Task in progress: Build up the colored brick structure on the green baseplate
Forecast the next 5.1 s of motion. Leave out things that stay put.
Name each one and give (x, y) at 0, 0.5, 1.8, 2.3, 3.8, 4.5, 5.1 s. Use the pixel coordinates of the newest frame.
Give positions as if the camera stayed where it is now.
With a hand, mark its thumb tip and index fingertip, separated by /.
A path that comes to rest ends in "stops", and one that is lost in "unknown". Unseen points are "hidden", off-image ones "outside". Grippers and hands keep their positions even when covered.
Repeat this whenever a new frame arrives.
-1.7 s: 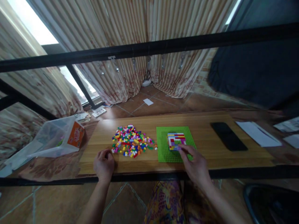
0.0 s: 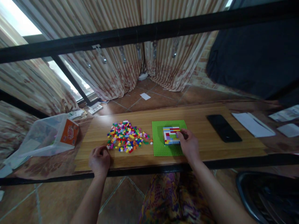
right hand: (178, 132)/(180, 130) (179, 131)/(178, 130) (131, 137)/(131, 138) (130, 135)/(130, 136) (180, 136)/(179, 136) (178, 134)/(178, 135) (187, 132)/(185, 135)

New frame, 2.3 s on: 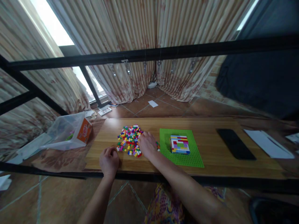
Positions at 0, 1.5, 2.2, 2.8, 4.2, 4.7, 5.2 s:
right hand: (140, 139)/(140, 140) (191, 145)/(189, 145) (188, 143)/(188, 145) (198, 142)/(195, 146) (158, 146)/(156, 144) (138, 142)/(137, 141) (147, 143)/(146, 143)

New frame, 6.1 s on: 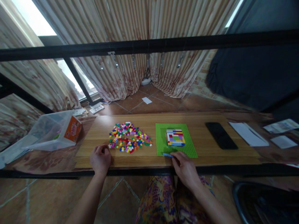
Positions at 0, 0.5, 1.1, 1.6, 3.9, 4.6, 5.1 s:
long light blue brick: (167, 155) (174, 147) (177, 140) stops
right hand: (173, 158)/(169, 155) (180, 149)/(176, 147) (182, 139)/(178, 139) (182, 139)/(179, 139) unknown

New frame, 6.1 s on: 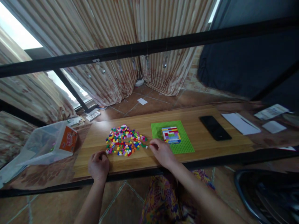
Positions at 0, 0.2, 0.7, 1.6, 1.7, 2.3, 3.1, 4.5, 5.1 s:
right hand: (151, 146)/(149, 147) (170, 148)/(169, 148) (183, 141)/(181, 141) (181, 140)/(183, 136) (180, 140)/(183, 137) (180, 136)/(180, 137) (165, 147)/(164, 145) (181, 143)/(179, 140) (178, 141)/(176, 138)

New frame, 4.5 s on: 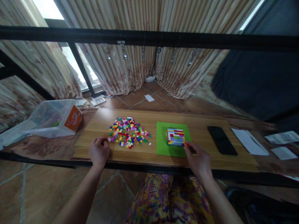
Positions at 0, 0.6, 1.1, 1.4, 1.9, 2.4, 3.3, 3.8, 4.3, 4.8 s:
small pale blue brick: hidden hidden hidden hidden hidden hidden hidden hidden (138, 140) (183, 145)
right hand: (186, 147)/(184, 143) (182, 144)/(181, 141) (186, 143)/(187, 139) (184, 139)/(185, 138) (183, 139)/(183, 138) (178, 144)/(177, 141) (140, 136)/(138, 136) (123, 128)/(121, 129) (141, 142)/(137, 141) (183, 147)/(181, 143)

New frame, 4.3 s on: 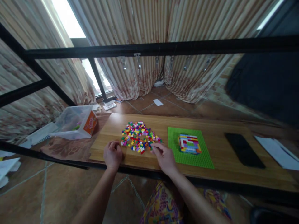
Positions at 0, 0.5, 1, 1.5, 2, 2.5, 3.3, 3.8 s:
small pale blue brick: (150, 145) (198, 152) (195, 149) (198, 146) (197, 145) hidden hidden hidden
small white brick: hidden hidden hidden hidden hidden hidden (128, 132) (194, 144)
left hand: (117, 145)/(120, 145) (118, 144)/(120, 143) (118, 144)/(120, 143) (118, 144)/(120, 143) (118, 145)/(120, 143) (120, 144)/(121, 141) (133, 139)/(134, 137) (193, 150)/(198, 152)
right hand: (154, 147)/(150, 146) (199, 154)/(196, 150) (196, 150)/(194, 146) (200, 148)/(198, 145) (197, 146)/(197, 144) (210, 153)/(207, 151) (217, 155)/(215, 155) (219, 150)/(214, 148)

